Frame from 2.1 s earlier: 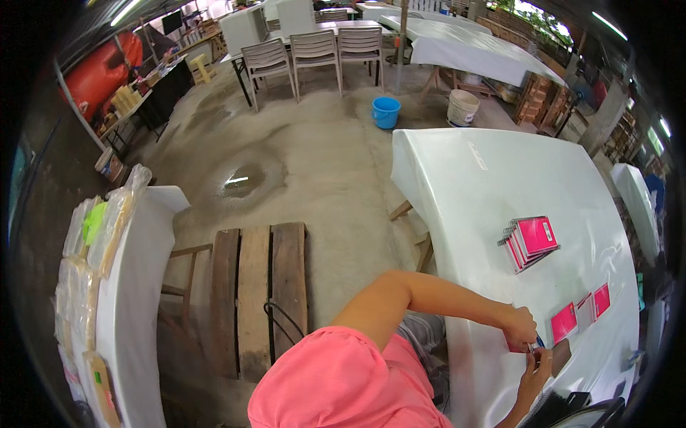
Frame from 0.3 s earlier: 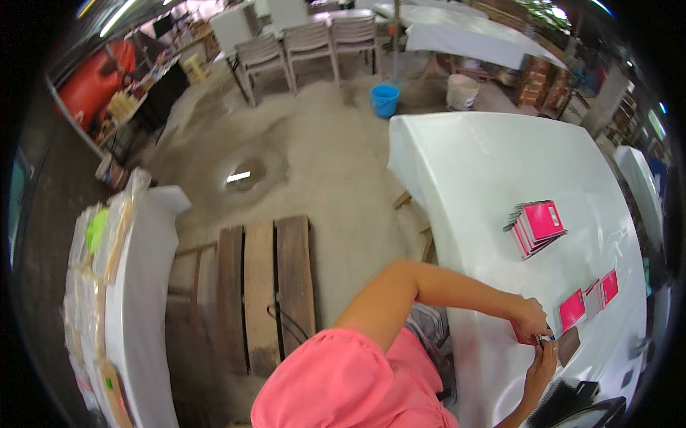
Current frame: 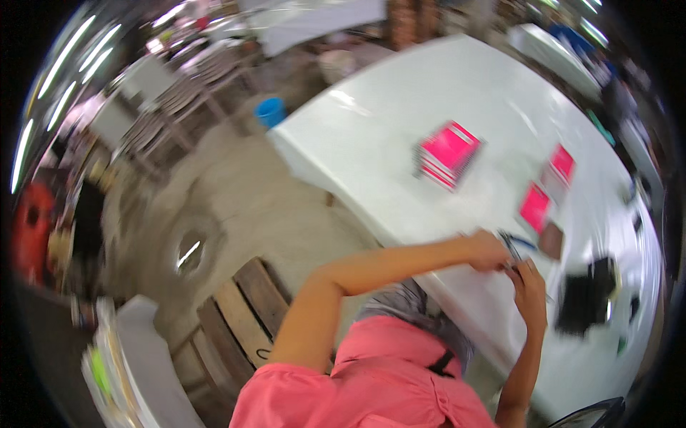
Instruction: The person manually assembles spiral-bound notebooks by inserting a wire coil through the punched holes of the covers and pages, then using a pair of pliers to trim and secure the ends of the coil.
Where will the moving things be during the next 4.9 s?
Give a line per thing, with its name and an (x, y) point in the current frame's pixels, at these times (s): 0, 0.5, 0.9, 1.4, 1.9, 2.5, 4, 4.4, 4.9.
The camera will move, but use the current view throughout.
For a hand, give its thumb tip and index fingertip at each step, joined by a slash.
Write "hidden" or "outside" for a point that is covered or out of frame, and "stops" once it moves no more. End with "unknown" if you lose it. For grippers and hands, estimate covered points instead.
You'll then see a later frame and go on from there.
blue-handled pliers: (517, 244) (517, 244) (517, 244) (517, 244) (517, 244) (517, 244) (488, 253) stops
brown pad: (551, 241) (552, 245) (511, 261) (501, 260) (500, 255) (504, 248) (545, 270) stops
pink notebook: (492, 264) (483, 265) (486, 265) (487, 265) (482, 263) (478, 259) (480, 216) (482, 214) (487, 215)
black wire coil: (526, 278) (512, 301) (511, 291) (504, 286) (497, 279) (495, 264) (485, 222) (485, 215) (489, 218)
left hand: (495, 271)/(498, 268) (492, 283)/(507, 271) (479, 265)/(506, 227) (480, 269)/(508, 225) (473, 266)/(495, 214) (467, 260)/(479, 197) (470, 238)/(479, 210) (471, 231)/(479, 205) (466, 231)/(481, 205)
right hand: (511, 274)/(512, 266) (549, 266)/(557, 247) (515, 274)/(503, 258) (506, 270)/(498, 255) (502, 266)/(493, 251) (512, 258)/(497, 241) (475, 267)/(485, 247) (477, 265)/(485, 247) (479, 264)/(474, 257)

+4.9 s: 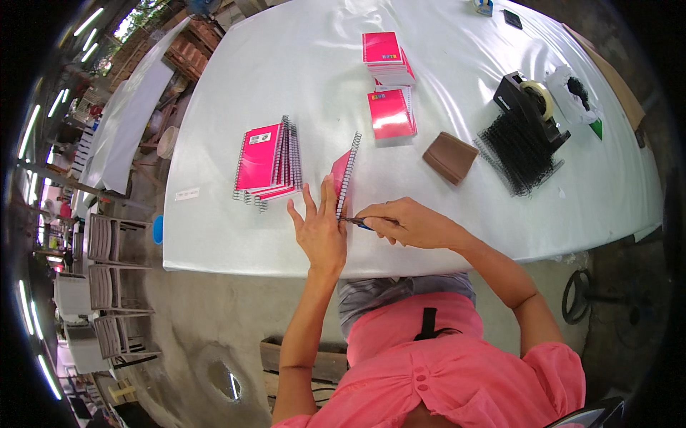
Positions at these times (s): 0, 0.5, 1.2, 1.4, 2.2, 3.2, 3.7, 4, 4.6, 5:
blue-handled pliers: (363, 223) (393, 183) stops
pink notebook: (342, 178) (267, 149) (260, 156) stops
pink notebook: (391, 113) (391, 113) (399, 110) (398, 111) (365, 227) (369, 225) (369, 223) (363, 226) (381, 215) (367, 227)
black wire coil: (348, 175) (284, 145) stops
left hand: (340, 206)/(327, 177) (291, 181)/(266, 149) (320, 188)/(302, 154) (336, 195)/(317, 159) (370, 231)/(366, 195) (367, 229)/(355, 188) (368, 232)/(367, 200) (366, 234)/(366, 200) (398, 217)/(385, 179) (381, 222)/(371, 187)
right hand: (370, 233)/(363, 226) (395, 189)/(389, 174) (405, 120)/(424, 116) (408, 116)/(425, 114) (382, 223)/(390, 211) (382, 219)/(388, 208) (386, 215)/(387, 203) (382, 214)/(385, 203) (401, 209)/(388, 186) (451, 134)/(474, 131)

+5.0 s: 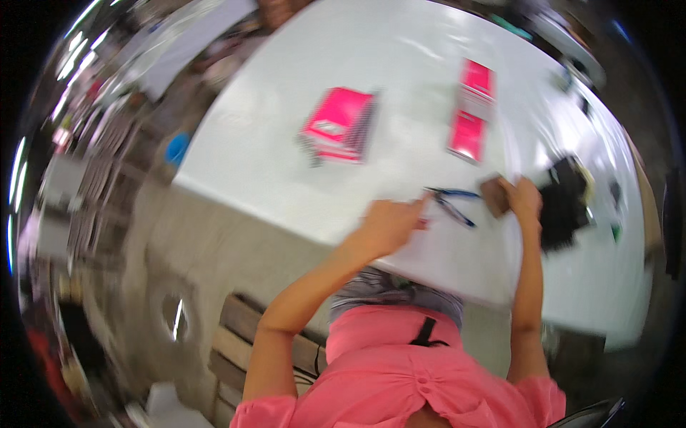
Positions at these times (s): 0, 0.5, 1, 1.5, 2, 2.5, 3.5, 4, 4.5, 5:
brown pad: (494, 196) (494, 196) (494, 196) (494, 196) (494, 196) (494, 196) (493, 201) (455, 225) (449, 218) (438, 202)
black wire coil: hidden hidden (515, 201) (514, 202) (524, 191) (460, 217) (457, 252) (462, 243) (460, 242) (451, 222)
left hand: (422, 225)/(426, 191) (416, 227)/(428, 190) (420, 224)/(429, 188) (417, 221)/(426, 190) (418, 219)/(428, 189) (421, 220)/(431, 191) (420, 243)/(429, 218) (426, 243)/(437, 186) (419, 236)/(428, 175) (417, 229)/(426, 166)
right hand: (500, 180)/(518, 186) (517, 198)/(523, 198) (517, 196)/(516, 188) (519, 187)/(523, 185) (530, 190)/(527, 178) (451, 215)/(449, 205) (493, 213)/(487, 197) (458, 235)/(437, 219) (455, 225)/(434, 209) (443, 216)/(428, 199)

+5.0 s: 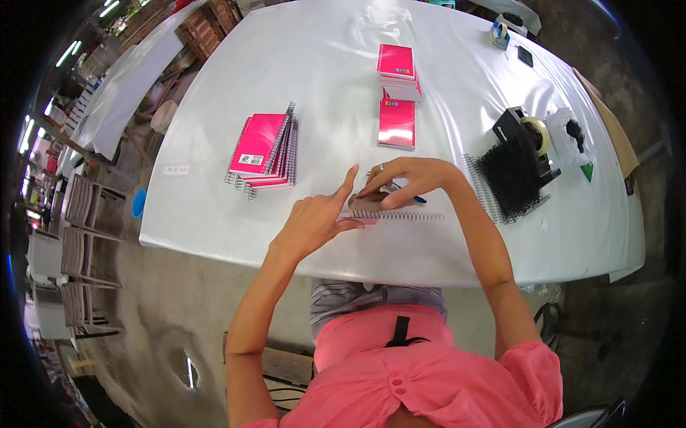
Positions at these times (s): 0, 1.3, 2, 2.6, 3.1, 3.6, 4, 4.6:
blue-handled pliers: (394, 189) (394, 189) (394, 189) (403, 166) (359, 207) (355, 214) (388, 189) (394, 191)
brown pad: (373, 200) (360, 182) (378, 168) (467, 163) stops
pink notebook: (350, 220) (351, 203) (351, 206) (343, 176) (340, 173) (331, 168) (267, 116) (258, 142)
black wire coil: (396, 215) (368, 198) (358, 202) (350, 180) (346, 174) (344, 171) (271, 114) (285, 130)
left hand: (362, 232)/(354, 166) (347, 208)/(317, 152) (333, 203)/(308, 157) (343, 205)/(333, 172) (336, 201)/(325, 168) (331, 197)/(324, 163) (265, 140)/(252, 110) (246, 139)/(243, 128)
right hand: (383, 212)/(368, 198) (370, 180)/(349, 176) (388, 179)/(376, 163) (399, 184)/(395, 163) (360, 224)/(354, 199) (357, 223)/(349, 220) (387, 193)/(383, 173) (287, 160)/(261, 149)

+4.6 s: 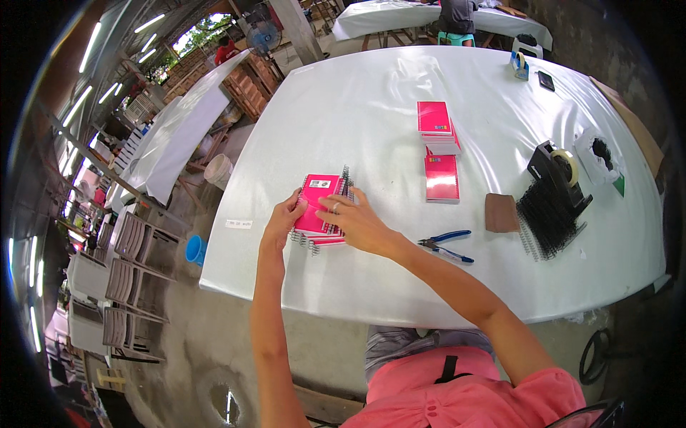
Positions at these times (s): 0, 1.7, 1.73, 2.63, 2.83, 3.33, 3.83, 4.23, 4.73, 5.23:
brown pad: (501, 212) (501, 212) (501, 212) (501, 212) (501, 212) (501, 212) (501, 212) (501, 212) (501, 212) (480, 225)
pink notebook: (442, 177) (407, 269) (408, 269) (427, 268) (427, 268) (421, 265) (405, 265) (412, 257) (414, 250) (418, 254)
black wire coil: hidden hidden hidden hidden (507, 208) (467, 252) (452, 251) (456, 244) (458, 241) (471, 250)
left hand: (305, 200)/(301, 189) (402, 274)/(376, 232) (408, 273)/(382, 228) (431, 270)/(431, 241) (428, 268)/(430, 238) (429, 263)/(430, 234) (431, 260)/(429, 234) (450, 253)/(446, 237) (455, 255)/(451, 239) (449, 260)/(449, 250)
right hand: (345, 220)/(321, 210) (415, 276)/(425, 267) (416, 276)/(425, 266) (504, 211)/(509, 205) (509, 212)/(509, 202) (450, 256)/(446, 244) (451, 252)/(449, 247) (464, 247)/(461, 243) (456, 239)/(461, 240) (499, 227)/(484, 210)

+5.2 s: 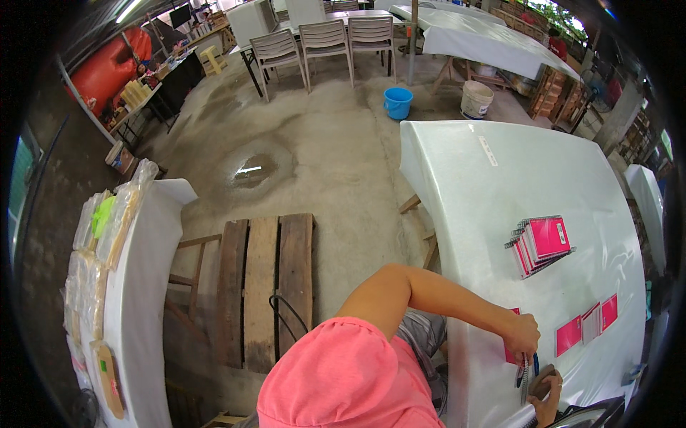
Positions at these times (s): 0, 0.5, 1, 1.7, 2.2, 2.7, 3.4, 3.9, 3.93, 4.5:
blue-handled pliers: (524, 369) (524, 369) (524, 369) (524, 369) (524, 369) (524, 369) (524, 369) (529, 349) (530, 348) (515, 335)
brown pad: (542, 382) (547, 375) (539, 353) (541, 343) (541, 337) (543, 337) (550, 343) (551, 405) stops
pink notebook: (512, 337) (512, 347) (511, 346) (515, 341) (514, 337) (515, 336) (511, 337) (530, 311) (531, 311) (536, 306)
black wire coil: (525, 382) (526, 381) (524, 371) (528, 361) (524, 348) (523, 343) (515, 338) (529, 326) (530, 325) (535, 314)
left hand: (516, 367)/(522, 363) (511, 365)/(535, 351) (512, 348)/(536, 331) (509, 340)/(550, 318) (508, 328)/(546, 304) (509, 328)/(545, 289) (510, 323)/(532, 293) (512, 329)/(539, 318) (511, 328)/(538, 316) (515, 316)/(542, 299)
right hand: (529, 397)/(545, 380) (549, 380)/(551, 363) (532, 365)/(535, 346) (530, 354)/(530, 332) (531, 346)/(531, 325) (532, 343)/(531, 322) (536, 353)/(544, 333) (516, 357)/(533, 353) (517, 357)/(535, 352) (509, 344)/(528, 334)

